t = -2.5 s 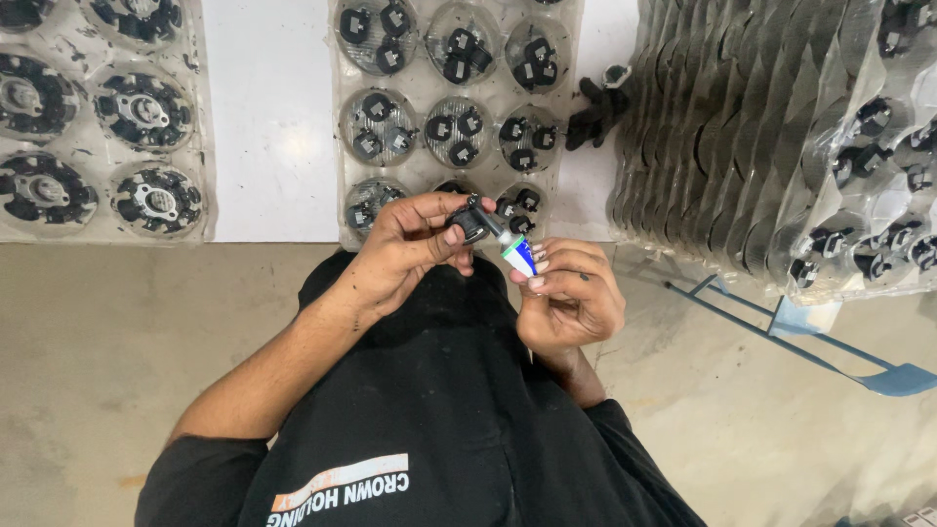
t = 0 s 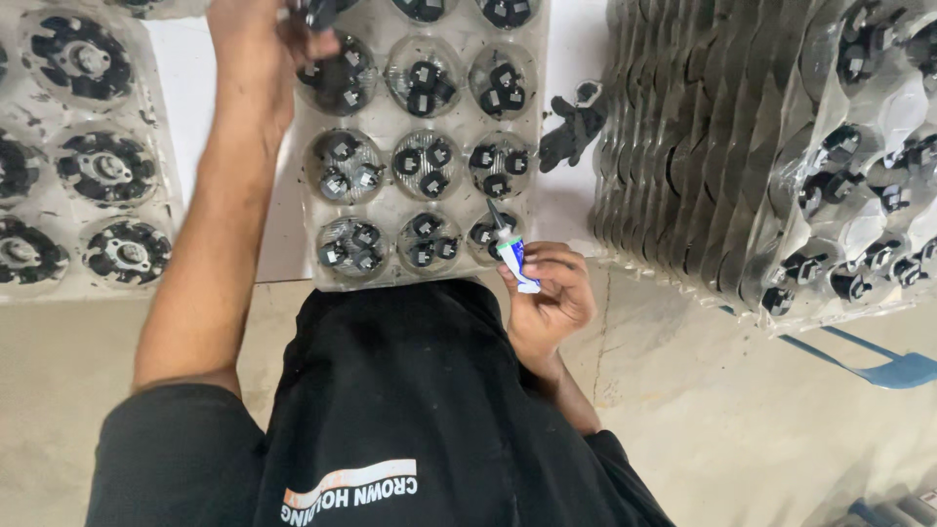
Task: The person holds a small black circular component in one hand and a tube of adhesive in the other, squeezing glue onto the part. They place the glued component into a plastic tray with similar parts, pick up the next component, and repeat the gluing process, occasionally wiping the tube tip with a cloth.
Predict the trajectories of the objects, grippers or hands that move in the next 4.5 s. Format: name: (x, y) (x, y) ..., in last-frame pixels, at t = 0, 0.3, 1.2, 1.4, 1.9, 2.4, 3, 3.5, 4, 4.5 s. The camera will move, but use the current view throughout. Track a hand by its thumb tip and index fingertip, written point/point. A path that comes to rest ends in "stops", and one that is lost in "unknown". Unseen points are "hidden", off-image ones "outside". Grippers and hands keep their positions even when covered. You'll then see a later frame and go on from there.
white and blue glue tube: (514, 258) (460, 261) (413, 316) (416, 316) (419, 321) (440, 319) (444, 313) (480, 296) (504, 280) (511, 261)
small black round component: (319, 10) (329, 147) (354, 260) (358, 261) (363, 259) (391, 269) (392, 275) (355, 148) hidden hidden
left hand: (276, 16)/(306, 8) (329, 162)/(319, 116) (362, 278)/(352, 231) (368, 280)/(357, 232) (376, 280)/(366, 229) (387, 289)/(398, 245) (383, 291)/(406, 252) (369, 173)/(351, 133) unknown
right hand: (499, 266)/(528, 269) (450, 268)/(485, 262) (404, 308)/(432, 335) (409, 308)/(436, 336) (410, 314)/(439, 342) (432, 319)/(465, 336) (441, 309)/(467, 333) (473, 297)/(507, 311) (499, 286)/(524, 296) (508, 266)/(534, 274)

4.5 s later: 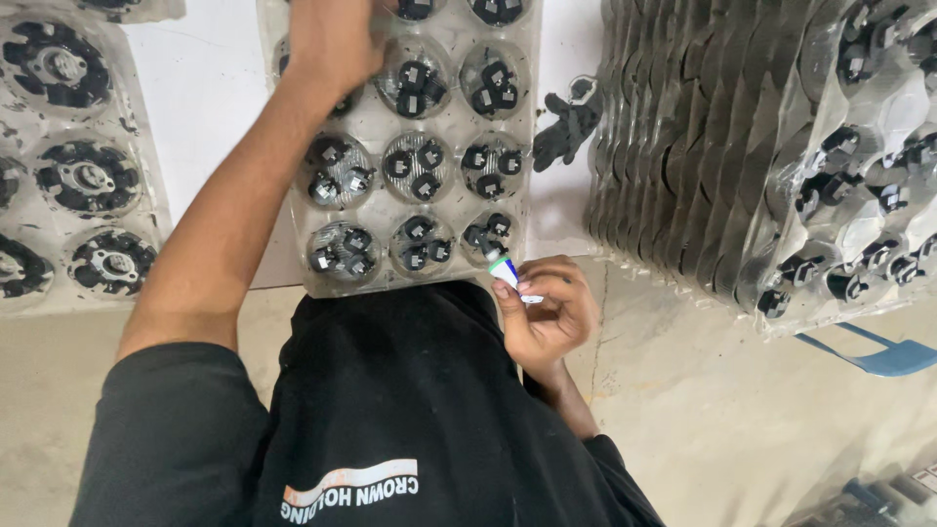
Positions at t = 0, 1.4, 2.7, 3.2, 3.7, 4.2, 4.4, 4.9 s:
white and blue glue tube: (504, 272) (460, 324) (467, 318) (479, 323) (484, 316) (534, 296) (559, 301) (636, 287)
small black round component: (414, 75) (402, 257) (414, 265) (429, 280) (429, 276) (407, 91) (406, 57) (414, 62)
left hand: (384, 38)/(382, 10) (403, 282)/(392, 236) (415, 284)/(413, 239) (417, 303)/(430, 262) (415, 291)/(436, 258) (410, 110)/(396, 64) (393, 76)/(393, 46) (539, 144)/(546, 133)
right hand: (501, 277)/(527, 285) (456, 322)/(487, 343) (462, 320)/(493, 336) (481, 316)/(507, 342) (486, 310)/(508, 337) (534, 304)/(563, 312) (558, 307)/(587, 318) (634, 294)/(663, 303)

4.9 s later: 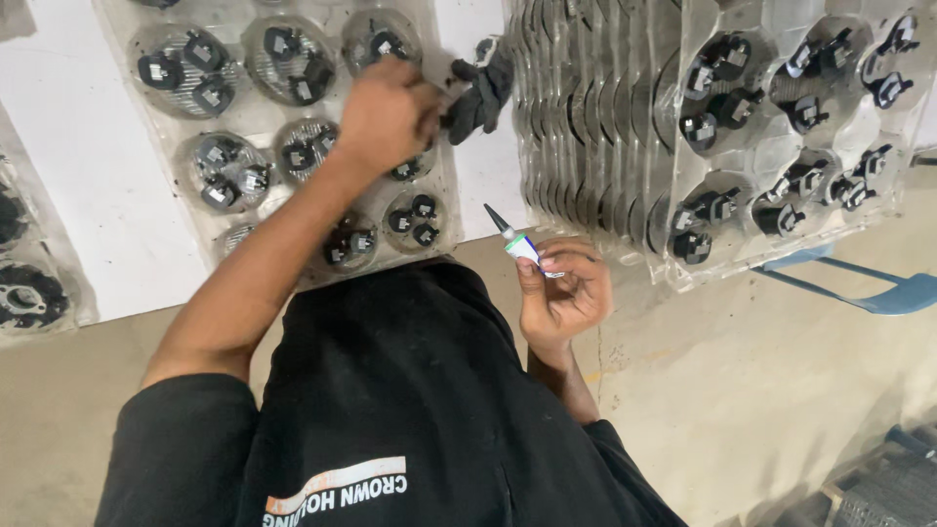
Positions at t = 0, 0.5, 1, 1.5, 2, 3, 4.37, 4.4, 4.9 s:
white and blue glue tube: (523, 249) (561, 252) (528, 206) (510, 218) (501, 236) (496, 253) (503, 261) (507, 262) (517, 265)
dark gray cloth glove: (480, 94) (495, 86) (498, 160) (469, 168) (475, 178) (494, 199) (491, 203) (489, 201) (498, 212)
left hand: (429, 112)/(433, 98) (478, 109)/(490, 95) (473, 170)/(473, 162) (474, 202)/(472, 194) (480, 240)/(479, 237) (484, 234)/(486, 227) (486, 240)/(483, 230) (485, 239)/(482, 229) (498, 255)/(491, 247)
right hand: (524, 257)/(552, 263) (560, 258)/(589, 262) (530, 212)/(555, 208) (519, 216)/(532, 208) (525, 232)/(515, 216) (489, 263)/(484, 273) (517, 284)/(494, 276) (523, 290)/(496, 276) (526, 270)/(505, 268)

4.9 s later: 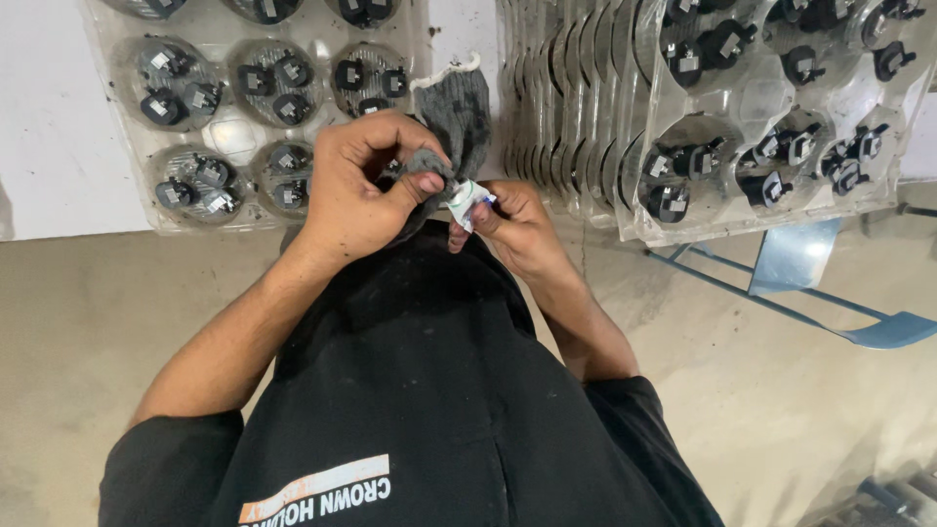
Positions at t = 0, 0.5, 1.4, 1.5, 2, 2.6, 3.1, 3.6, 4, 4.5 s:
white and blue glue tube: (470, 203) (465, 230) (495, 213) (486, 208) (481, 176) (468, 178) (520, 164) (485, 158) (436, 155) (295, 160)
dark gray cloth glove: (448, 129) (449, 159) (445, 117) (448, 121) (423, 117) (425, 110) (459, 68) stops
small black round component: (268, 7) (268, 7) (268, 7) (268, 7) (268, 7) (268, 7) (268, 7) (268, 7) outside (141, 82)
left hand: (442, 175)/(434, 163) (421, 168)/(425, 166) (445, 211)/(444, 198) (439, 208)/(445, 198) (437, 173)/(423, 158) (433, 158)/(421, 153) (452, 46)/(446, 31) (282, 4)/(251, 0) outside (193, 104)/(149, 60)
right hand: (478, 208)/(457, 209) (484, 248)/(483, 257) (501, 234)/(492, 208) (480, 226)/(481, 207) (497, 184)/(502, 163) (485, 179)/(486, 168) (542, 166)/(537, 155) (500, 163)/(499, 151) (457, 159)/(465, 149) (296, 173)/(332, 178)

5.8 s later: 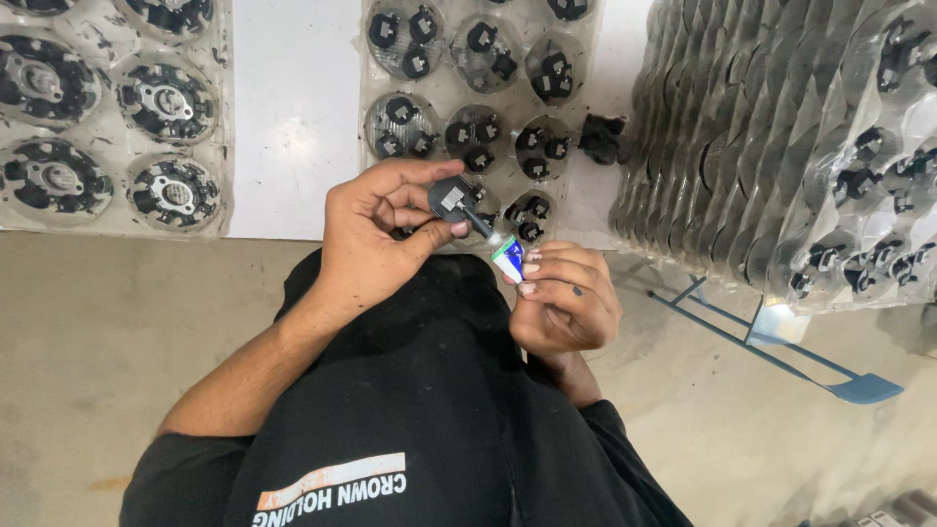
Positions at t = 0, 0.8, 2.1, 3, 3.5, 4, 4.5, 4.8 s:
white and blue glue tube: (508, 258) (531, 252) (569, 237) (671, 220) (658, 217) (617, 236) (581, 237) (571, 244)
small black round component: (451, 198) (465, 208) (476, 157) hidden hidden (475, 71) stops
small black round component: (504, 66) (504, 66) (504, 66) (504, 66) (564, 69) (552, 167) (526, 180) (519, 183)
left hand: (455, 221)/(451, 172) (458, 227)/(471, 186) (475, 181)/(473, 143) (495, 84)/(487, 44) (566, 94)/(571, 61) (554, 189)/(552, 134) (523, 203)/(533, 151) (517, 209)/(525, 154)
right hand: (527, 258)/(537, 284) (521, 257)/(565, 280) (559, 241)/(600, 258) (665, 228)/(698, 233) (651, 223)/(683, 232) (611, 233)/(646, 253) (592, 234)/(612, 252) (582, 243)/(601, 261)

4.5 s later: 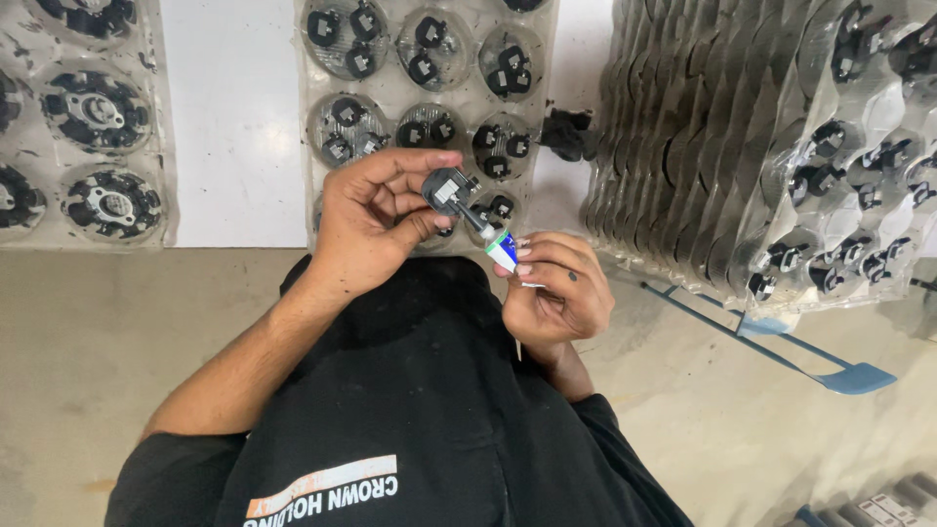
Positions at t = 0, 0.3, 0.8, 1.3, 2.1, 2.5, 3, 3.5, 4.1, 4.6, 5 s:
white and blue glue tube: (502, 250) (493, 258) (496, 260) (519, 273) (559, 249) (587, 253) (620, 249) (583, 240) (488, 256) (456, 271) (446, 273)
small black round component: (447, 190) (438, 194) (444, 207) (472, 231) (476, 185) (459, 69) (451, 66) stops
small black round component: hidden hidden hidden hidden hidden hidden hidden outside (432, 189) (404, 209) (396, 208)
left hand: (446, 215)/(448, 160) (439, 221)/(439, 163) (445, 230)/(449, 181) (461, 247)/(479, 209) (474, 196)/(476, 157) (447, 84)/(459, 60) unknown
right hand: (518, 246)/(531, 267) (508, 255)/(519, 277) (495, 258)/(523, 282) (520, 268)/(544, 294) (558, 254)/(588, 269) (581, 258)/(609, 270) (607, 251)/(632, 270) (570, 245)/(603, 264) (485, 254)/(514, 281) (458, 269)/(482, 297) (453, 272)/(470, 299)

